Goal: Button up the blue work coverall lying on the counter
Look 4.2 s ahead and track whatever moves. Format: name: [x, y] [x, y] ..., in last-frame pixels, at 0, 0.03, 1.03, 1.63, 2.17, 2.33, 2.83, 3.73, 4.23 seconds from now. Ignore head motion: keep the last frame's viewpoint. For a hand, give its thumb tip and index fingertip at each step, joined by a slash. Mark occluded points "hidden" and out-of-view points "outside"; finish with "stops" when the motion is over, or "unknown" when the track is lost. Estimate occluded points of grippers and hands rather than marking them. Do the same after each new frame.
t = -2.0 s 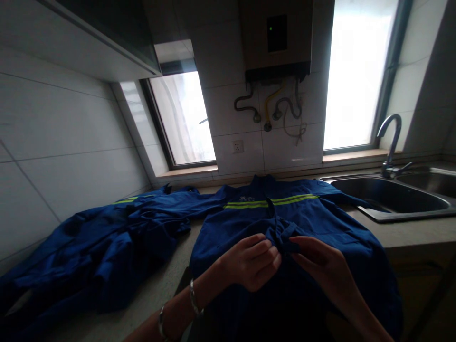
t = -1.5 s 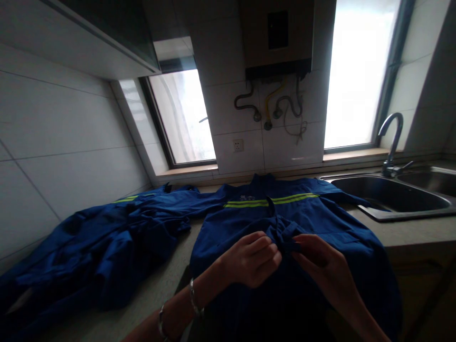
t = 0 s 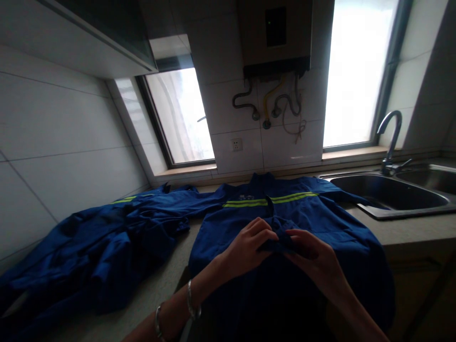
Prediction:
left hand: [277, 250]/[279, 242] [276, 250]/[278, 243] [277, 265]/[278, 266] [280, 260]/[288, 254] [283, 253]/[282, 245] [280, 252]/[280, 240] [281, 259]/[284, 252] [279, 266]/[284, 260] [282, 271]/[282, 262]
right hand: [287, 254]/[284, 234] [288, 255]/[284, 237] [290, 251]/[289, 240] [294, 254]/[291, 236] [286, 253]/[285, 233] [285, 253]/[283, 234] [286, 259]/[281, 235] [285, 261]/[281, 239] [289, 265]/[280, 241]

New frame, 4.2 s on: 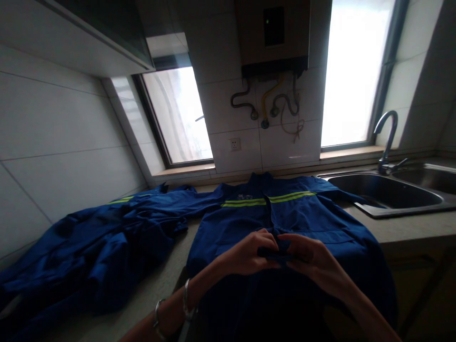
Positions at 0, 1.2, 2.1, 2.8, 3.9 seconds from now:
left hand: [280, 270]/[280, 261] [286, 265]/[282, 256] [280, 255]/[280, 252] [282, 247]/[283, 246] [282, 247]/[280, 251]
right hand: [287, 264]/[278, 240] [288, 251]/[283, 229] [288, 252]/[283, 228] [288, 250]/[287, 228] [286, 248]/[292, 241]

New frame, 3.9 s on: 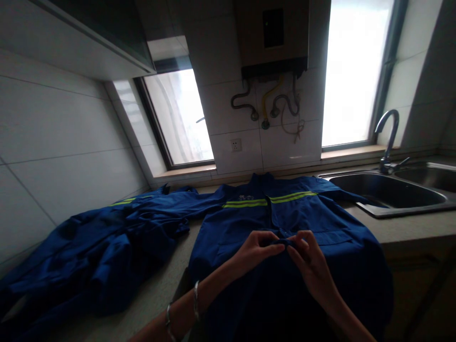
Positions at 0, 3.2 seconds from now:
blue work coverall with yellow stripes: [284, 249] [275, 235]

